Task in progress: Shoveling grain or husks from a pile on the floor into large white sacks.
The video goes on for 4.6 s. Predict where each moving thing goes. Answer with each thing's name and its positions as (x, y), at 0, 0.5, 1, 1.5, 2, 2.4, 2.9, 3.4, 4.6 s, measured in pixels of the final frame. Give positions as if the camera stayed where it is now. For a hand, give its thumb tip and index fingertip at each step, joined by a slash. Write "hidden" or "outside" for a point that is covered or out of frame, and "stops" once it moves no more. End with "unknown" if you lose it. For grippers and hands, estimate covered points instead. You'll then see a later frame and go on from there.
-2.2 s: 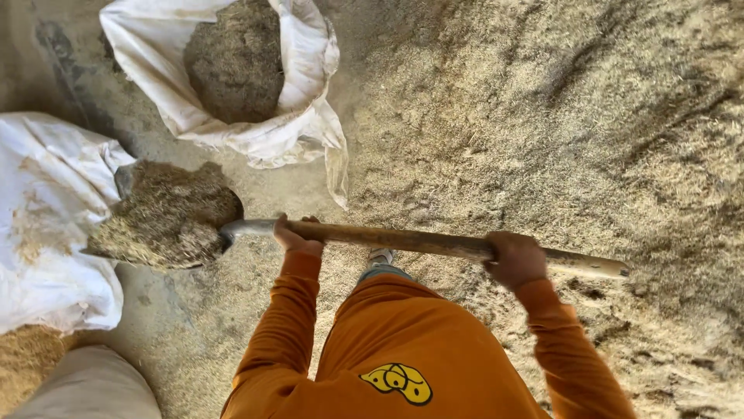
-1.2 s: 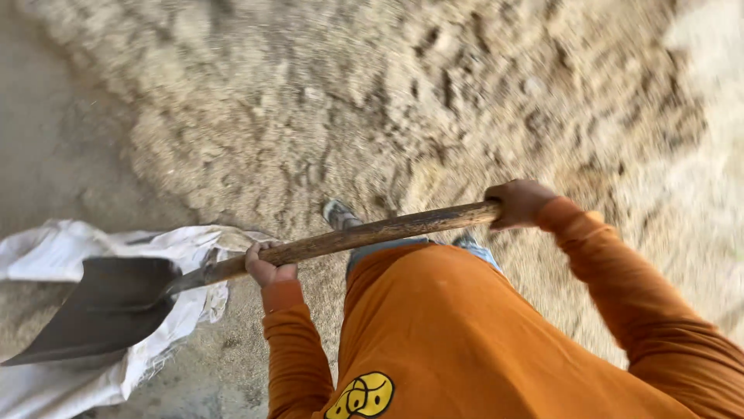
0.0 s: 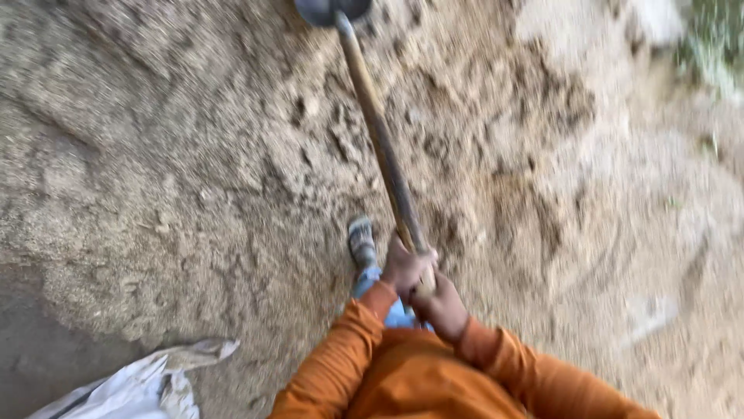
wooden-handled metal shovel: (372, 111) (358, 61) (360, 55) (394, 108) (343, 149) (223, 252) (223, 400) (197, 371) (286, 308)
left hand: (434, 248)/(424, 240) (414, 205)/(403, 196) (415, 172)/(403, 170) (408, 112)/(405, 117) (348, 134)/(348, 145) (196, 243)/(196, 245) (215, 386)/(215, 381) (206, 359)/(207, 350) (311, 278)/(313, 281)
right hand: (410, 291)/(411, 278) (394, 250)/(403, 244) (396, 215)/(408, 212) (446, 300)/(457, 293) (494, 266)/(504, 256) (437, 224)/(428, 211) (410, 253)/(399, 236) (420, 228)/(415, 224) (521, 278)/(512, 262)

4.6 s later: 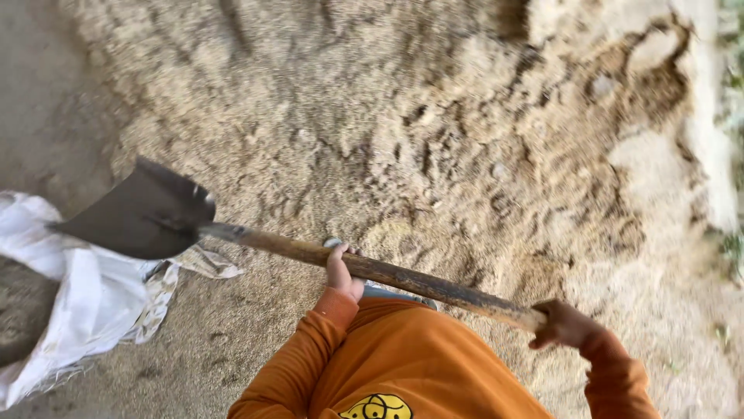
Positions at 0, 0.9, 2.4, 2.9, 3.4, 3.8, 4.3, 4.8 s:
wooden-handled metal shovel: (312, 254) (495, 243) (475, 148) (470, 152) (396, 187) (299, 246) (248, 315) (195, 319)
left hand: (346, 241)/(346, 244) (531, 277)/(520, 283) (492, 171)/(485, 173) (488, 170)/(479, 176) (431, 194)/(424, 198) (318, 223)/(319, 226) (254, 283)/(261, 277) (207, 294)/(215, 294)
right hand: (532, 344)/(529, 326) outside/(522, 405) unknown

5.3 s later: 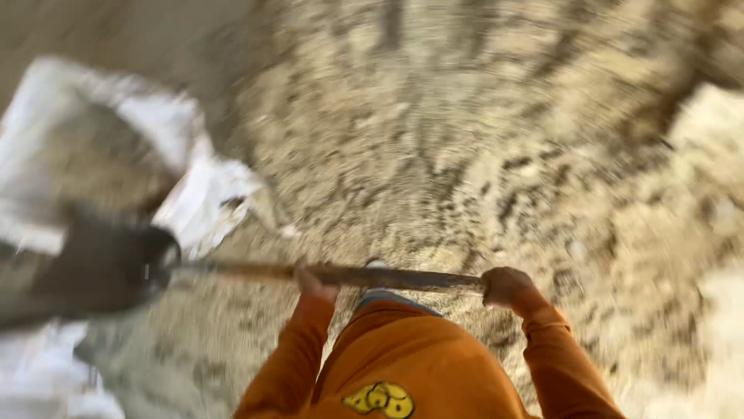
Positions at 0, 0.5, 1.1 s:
wooden-handled metal shovel: (279, 272) (392, 257) (515, 239)
left hand: (305, 253)/(318, 256) (391, 240)/(394, 244) (549, 248)/(541, 250)
right hand: (487, 304)/(485, 291) (557, 369)/(558, 376) outside

